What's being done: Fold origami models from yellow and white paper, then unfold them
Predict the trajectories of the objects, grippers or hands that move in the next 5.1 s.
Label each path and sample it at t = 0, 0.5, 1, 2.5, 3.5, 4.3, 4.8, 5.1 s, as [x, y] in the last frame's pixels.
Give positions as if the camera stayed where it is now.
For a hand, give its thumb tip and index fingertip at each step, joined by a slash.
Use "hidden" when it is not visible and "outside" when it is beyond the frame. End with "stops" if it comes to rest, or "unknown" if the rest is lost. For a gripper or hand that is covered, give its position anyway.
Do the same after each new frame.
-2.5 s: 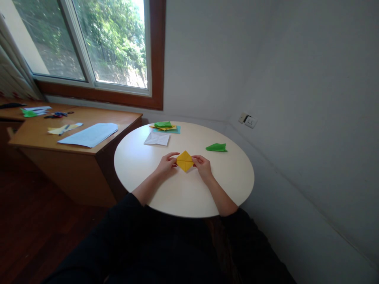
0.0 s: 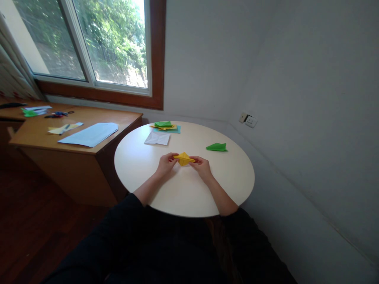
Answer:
yellow origami model: [184, 159] [184, 159] [184, 159] [185, 160] [182, 158] [176, 155] [184, 161] [185, 162]
left hand: [178, 159]/[180, 155] [178, 158]/[180, 156] [179, 159]/[180, 157] [180, 157]/[178, 159] [181, 158]/[180, 163] [176, 153]/[177, 156] [183, 161]/[184, 162] [184, 163]/[182, 163]

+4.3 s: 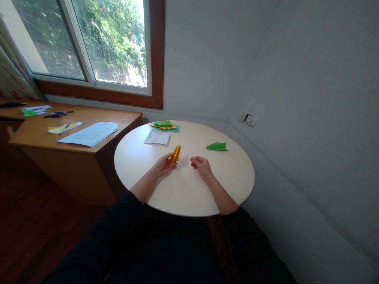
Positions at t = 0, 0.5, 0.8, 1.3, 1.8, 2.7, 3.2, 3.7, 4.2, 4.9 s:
yellow origami model: [176, 155] [184, 160] stops
left hand: [175, 153]/[177, 156] [183, 161]/[183, 161] [184, 162]/[182, 162] [185, 163]/[183, 163] [184, 162]/[183, 162] [185, 162]/[183, 162] [186, 162]/[183, 162] [186, 162]/[184, 162] [186, 163]/[183, 162] [186, 163]/[180, 163]
right hand: [191, 158]/[191, 161] [186, 165]/[185, 159] stops

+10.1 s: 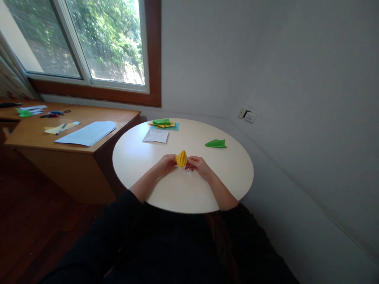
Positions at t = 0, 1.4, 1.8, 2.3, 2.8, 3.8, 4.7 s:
yellow origami model: [182, 159] [182, 161] [182, 162] [181, 164] [188, 164] [184, 156] [183, 160]
left hand: [178, 160]/[180, 161] [181, 159]/[179, 155] [181, 159]/[179, 154] [181, 157]/[179, 159] [183, 162]/[180, 163] [180, 157]/[178, 157] [182, 162]/[182, 155]
right hand: [187, 160]/[185, 163] [186, 159]/[187, 158] [186, 160]/[187, 157] [185, 161]/[186, 157] [188, 158]/[190, 153] [186, 159]/[187, 156] [186, 161]/[186, 159]

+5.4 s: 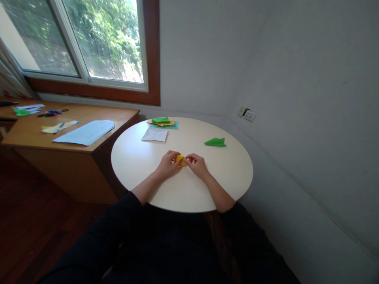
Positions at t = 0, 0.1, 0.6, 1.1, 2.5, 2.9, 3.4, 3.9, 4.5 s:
yellow origami model: [181, 160] [181, 160] [179, 159] [177, 158] [181, 155] [196, 150] [214, 151] [213, 149] [219, 149]
left hand: [181, 161]/[182, 156] [181, 161]/[182, 156] [179, 157]/[178, 154] [174, 153]/[175, 150] [169, 150]/[170, 148] [168, 150]/[170, 148] [167, 151]/[169, 148] [167, 151]/[169, 148] [167, 151]/[166, 149]
right hand: [185, 159]/[185, 160] [185, 159]/[185, 160] [186, 160]/[185, 161] [186, 161]/[186, 162] [186, 159]/[186, 159] [198, 153]/[198, 153] [219, 149]/[221, 147] [214, 152]/[213, 152] [212, 156]/[209, 156]

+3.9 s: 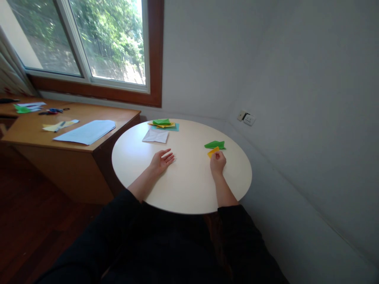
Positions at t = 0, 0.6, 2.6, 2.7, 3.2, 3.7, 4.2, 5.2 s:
creased white paper square: [156, 136] [156, 136] [155, 136] [155, 135] [176, 145] [186, 155] [185, 154] [182, 155]
left hand: [167, 152]/[169, 149] [167, 152]/[167, 150] [161, 149]/[160, 148] [161, 148]/[160, 147] [167, 157]/[171, 150] [166, 154]/[171, 156] [169, 148]/[170, 151] [168, 149]/[167, 144]
right hand: [214, 154]/[212, 155] [212, 159]/[208, 158] [207, 161]/[204, 161] [208, 161]/[204, 161] [201, 159]/[199, 152] [196, 155]/[198, 150] [195, 157]/[195, 151] [194, 156]/[193, 152]

